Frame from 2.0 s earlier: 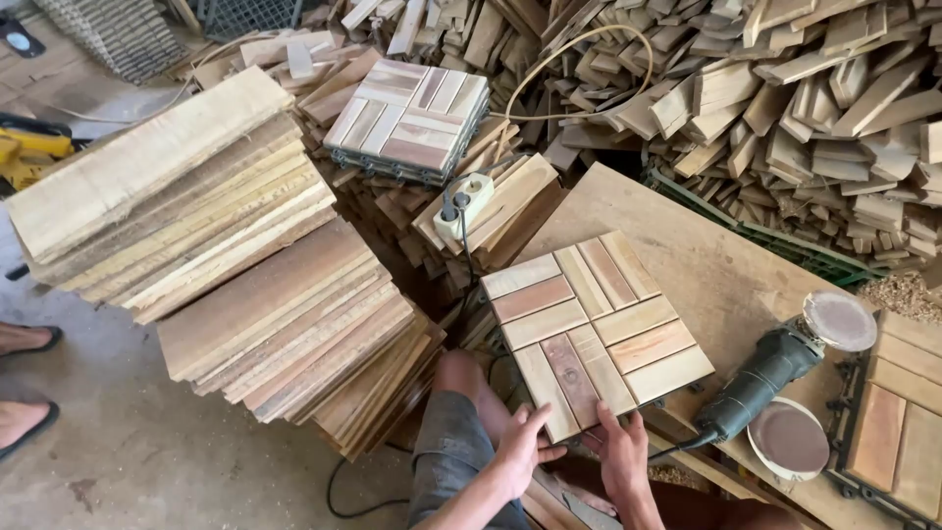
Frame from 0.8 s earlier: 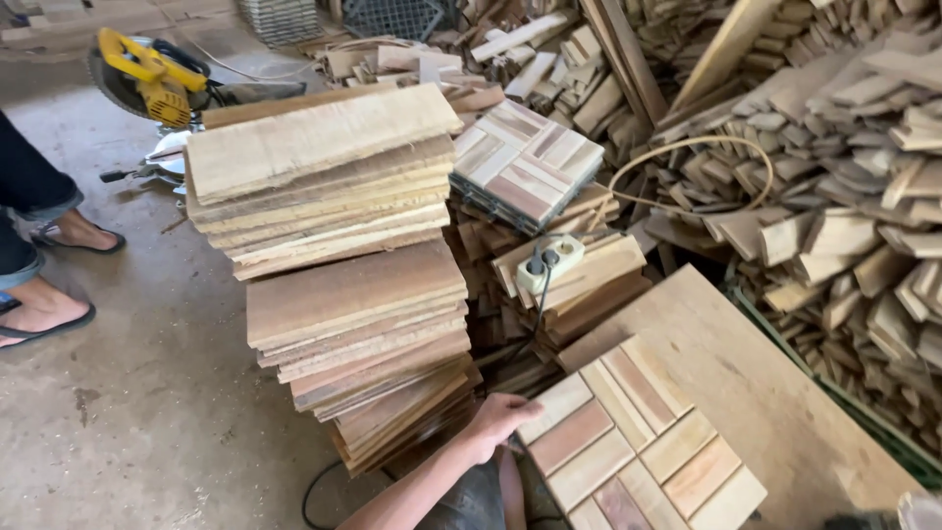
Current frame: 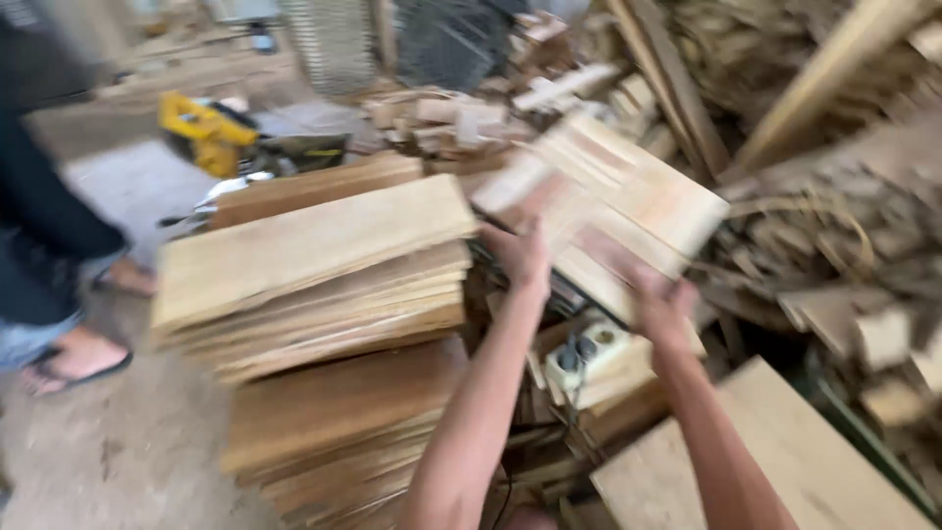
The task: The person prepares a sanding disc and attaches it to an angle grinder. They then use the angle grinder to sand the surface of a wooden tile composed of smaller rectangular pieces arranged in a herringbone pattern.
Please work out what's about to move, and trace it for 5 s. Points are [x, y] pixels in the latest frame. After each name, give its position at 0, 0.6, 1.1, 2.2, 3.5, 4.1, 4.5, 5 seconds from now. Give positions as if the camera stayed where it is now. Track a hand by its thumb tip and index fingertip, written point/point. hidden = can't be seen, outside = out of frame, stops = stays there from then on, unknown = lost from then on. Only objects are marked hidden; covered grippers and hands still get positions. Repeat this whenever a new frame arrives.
pale wooden deck tile: [601, 211] [551, 214] stops
wooden deck tile with reddish slats: outside outside outside outside outside [739, 526] [748, 513] [748, 513]
left hand: [538, 221]/[482, 229] [587, 304]/[577, 278] outside outside outside [648, 436]/[617, 441] outside outside
right hand: [636, 282]/[665, 288] [662, 493]/[679, 460] outside outside unknown

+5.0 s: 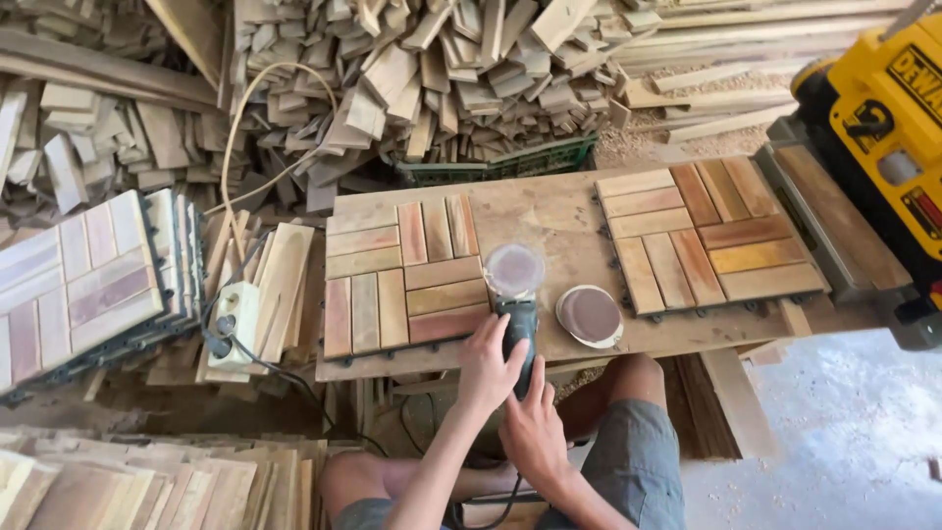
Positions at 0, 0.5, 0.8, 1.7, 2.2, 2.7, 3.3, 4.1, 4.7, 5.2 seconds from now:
dark teal angle grinder: [518, 336] [529, 328] [530, 335] [529, 340] [527, 323] [520, 309] stops
worn sanding disc with handwritten back: [514, 269] [514, 269] [510, 253] [492, 244] [527, 310] [532, 358] [519, 389] [524, 385] [515, 372] [518, 373]
left hand: [520, 339]/[507, 317] [533, 304]/[507, 278] [536, 300]/[504, 274] [543, 300]/[502, 275] [507, 294]/[496, 273] [535, 360]/[538, 349] [517, 376]/[531, 396] [510, 372]/[522, 366] [512, 360]/[519, 331] [517, 369]/[513, 337]
right hand: [517, 420]/[507, 367] [533, 365]/[528, 350] [537, 262]/[543, 238] [511, 248]/[519, 249] [576, 292]/[574, 287] [568, 333]/[563, 328] [556, 359]/[556, 351] [562, 384]/[563, 364] [554, 401]/[548, 401] [554, 396]/[554, 398]

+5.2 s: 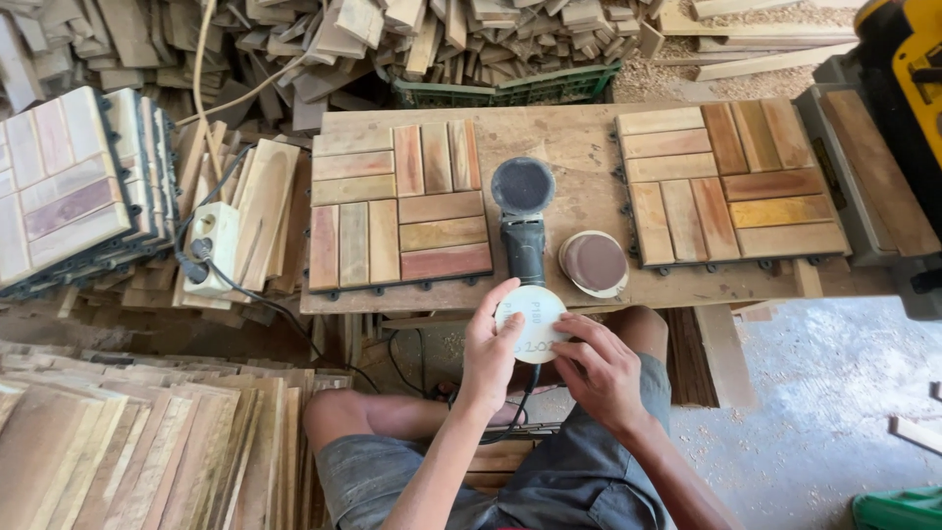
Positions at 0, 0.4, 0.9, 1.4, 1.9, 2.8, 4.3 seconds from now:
worn sanding disc with handwritten back: [531, 324] [525, 327] [520, 338] [521, 340] [529, 339] [545, 339] [602, 267]
sanding disc with printed P180 back: [596, 261] [596, 261] [599, 255] [636, 253] [637, 255] [613, 315] [502, 323]
left hand: [519, 315]/[517, 281] [507, 321]/[502, 289] [508, 329]/[506, 301] [508, 330]/[507, 304] [516, 330]/[528, 316] [518, 325]/[529, 300] [478, 306]/[495, 311]
right hand: [556, 345]/[556, 348] [595, 311]/[597, 298] [600, 290]/[588, 261] [638, 245]/[630, 227] [665, 258]/[654, 251] [638, 291]/[625, 286] [624, 276]/[620, 267]

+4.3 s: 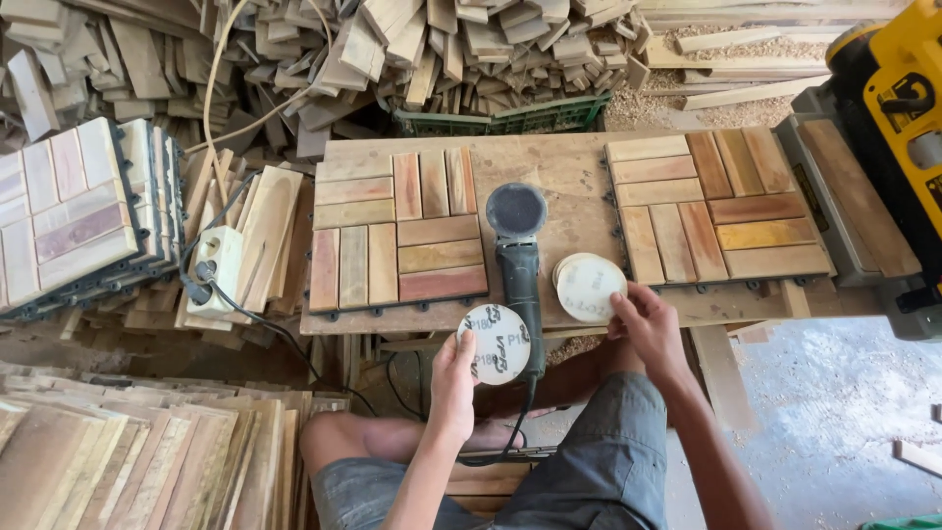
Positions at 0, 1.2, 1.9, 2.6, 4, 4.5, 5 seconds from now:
worn sanding disc with handwritten back: [592, 289] [583, 276] [588, 275] [582, 277] [583, 299] [563, 309] [560, 309]
sanding disc with printed P180 back: [492, 343] [504, 354] [504, 355] [507, 354] [504, 357] stops
left hand: [470, 327]/[488, 331] [481, 338]/[496, 343] [482, 339]/[497, 341] [483, 338]/[499, 341] [481, 341]/[497, 344] stops
right hand: [613, 297]/[609, 288] [575, 305]/[586, 285] [573, 292]/[587, 273] [563, 301]/[586, 276] [606, 288]/[601, 289] [573, 296]/[575, 297] [569, 294]/[569, 296]

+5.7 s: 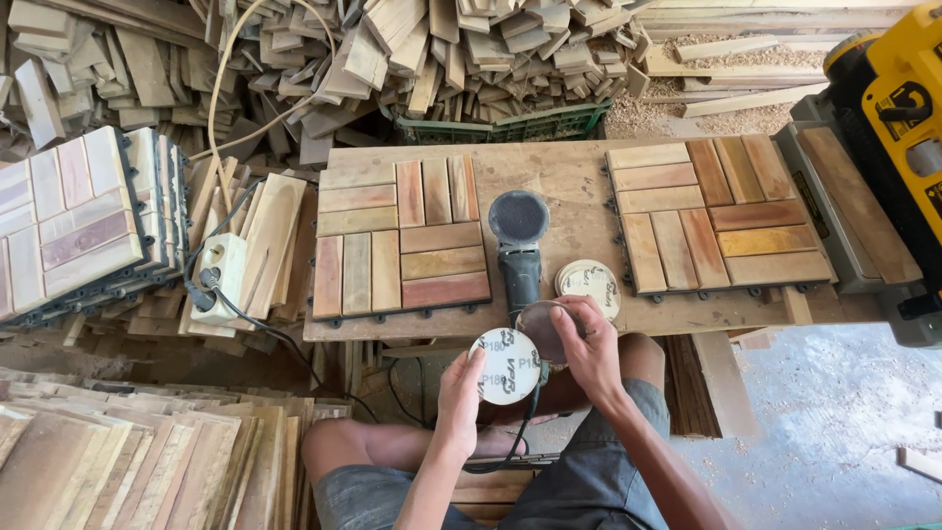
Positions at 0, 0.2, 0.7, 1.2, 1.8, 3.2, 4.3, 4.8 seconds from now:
worn sanding disc with handwritten back: [545, 330] [541, 332] [528, 342] [538, 389] [529, 396] [528, 380] [519, 390] [541, 341]
right hand: [555, 312]/[551, 314] [547, 317]/[544, 321] [543, 326]/[526, 338] [580, 310]/[581, 298] [574, 317]/[593, 285] [626, 290]/[623, 280] [565, 338]/[579, 302] [552, 363]/[557, 327]

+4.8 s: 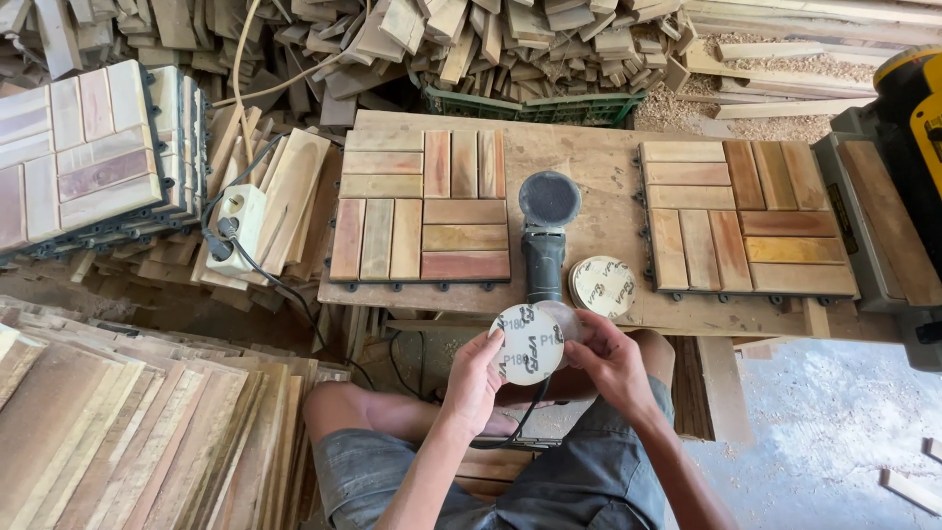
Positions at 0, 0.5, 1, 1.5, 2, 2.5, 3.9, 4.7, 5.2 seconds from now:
worn sanding disc with handwritten back: [561, 325] [550, 376] [531, 371] [530, 372] [531, 374] [529, 373] [525, 373] [540, 381] hidden
sanding disc with printed P180 back: [525, 343] [529, 335] [512, 328] [510, 331] [510, 332] [508, 332] [502, 332] [519, 341] [499, 335]
stack of sanding discs: [602, 287] [602, 287] [599, 282] [599, 282] [601, 285] [603, 283] [631, 272] [571, 336] [539, 349]
left hand: [509, 322]/[519, 330] [508, 330]/[520, 335] [489, 325]/[500, 331] [486, 326]/[498, 333] [487, 329]/[499, 334] [484, 329]/[496, 334] [479, 331]/[492, 331] [498, 336]/[510, 333] [485, 330]/[505, 321]
right hand: [568, 349]/[576, 313] [583, 321]/[590, 298] [579, 327]/[588, 284] [620, 294]/[621, 263] [628, 295]/[620, 250] [586, 312]/[591, 288] [620, 294]/[625, 272] [573, 353]/[572, 331] [537, 372]/[537, 354]

